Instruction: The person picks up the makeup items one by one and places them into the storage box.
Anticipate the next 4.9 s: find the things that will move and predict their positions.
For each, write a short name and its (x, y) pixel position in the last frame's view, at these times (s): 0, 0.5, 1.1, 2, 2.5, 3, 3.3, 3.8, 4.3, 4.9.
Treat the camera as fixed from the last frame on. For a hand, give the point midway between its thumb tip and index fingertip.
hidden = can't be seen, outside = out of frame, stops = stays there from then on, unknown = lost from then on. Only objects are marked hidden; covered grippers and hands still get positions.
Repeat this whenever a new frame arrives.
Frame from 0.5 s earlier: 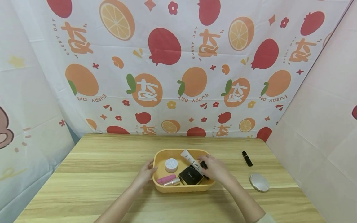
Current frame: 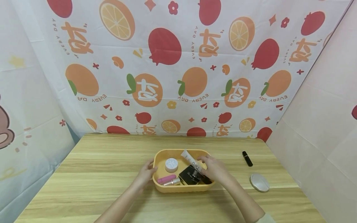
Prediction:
right hand: (190, 166) (191, 165) (195, 163) (207, 161) (212, 162) (214, 164) (216, 165) (221, 166) (225, 168) (230, 169)

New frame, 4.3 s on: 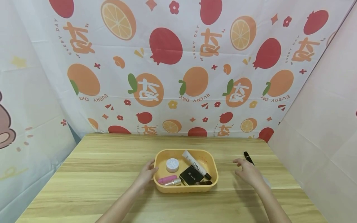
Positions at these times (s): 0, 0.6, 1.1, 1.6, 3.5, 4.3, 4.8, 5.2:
round silver compact: (267, 182) (267, 182) (267, 182) (267, 182) hidden hidden (253, 178) (249, 177)
right hand: (226, 168) (231, 169) (235, 170) (241, 171) unknown

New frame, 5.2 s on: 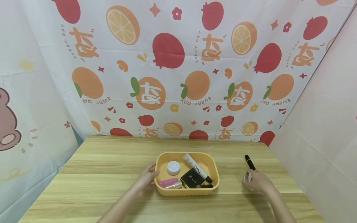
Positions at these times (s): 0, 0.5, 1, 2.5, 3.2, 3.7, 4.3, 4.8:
round silver compact: (250, 180) (245, 177) (241, 176) (234, 174) (231, 173) (229, 172) (224, 171) (221, 172)
right hand: (237, 178) (232, 175) (228, 176) (222, 175) (219, 174) (217, 174) (211, 173) (209, 174)

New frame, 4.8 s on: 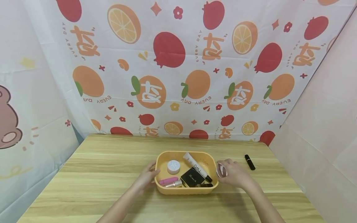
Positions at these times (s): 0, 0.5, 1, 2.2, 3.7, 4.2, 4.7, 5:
round silver compact: (221, 171) (217, 171) (215, 171) (208, 170) (204, 171) (200, 170) (197, 177) (197, 177)
right hand: (209, 173) (205, 173) (203, 173) (196, 173) (192, 173) (188, 172) (186, 169) (188, 168)

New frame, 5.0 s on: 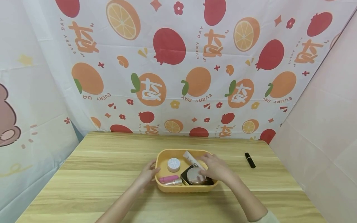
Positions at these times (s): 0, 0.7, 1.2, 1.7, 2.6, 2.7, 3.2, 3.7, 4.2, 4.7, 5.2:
right hand: (188, 167) (193, 165) (197, 161) (201, 159) (214, 156) (216, 155) (222, 155) (225, 156) (228, 158) (232, 157) (236, 156)

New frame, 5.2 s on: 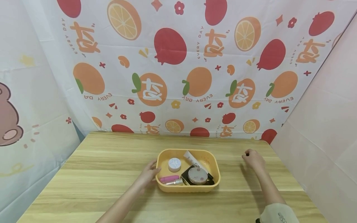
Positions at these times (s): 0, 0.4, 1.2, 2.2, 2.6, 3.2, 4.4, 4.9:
black lipstick with gold band: (248, 155) (248, 155) (248, 155) (250, 158) (250, 158) (249, 157) (243, 154) (241, 154)
right hand: (236, 156) (239, 156) (243, 157) (242, 158) (243, 158) (242, 158) (232, 154) (229, 154)

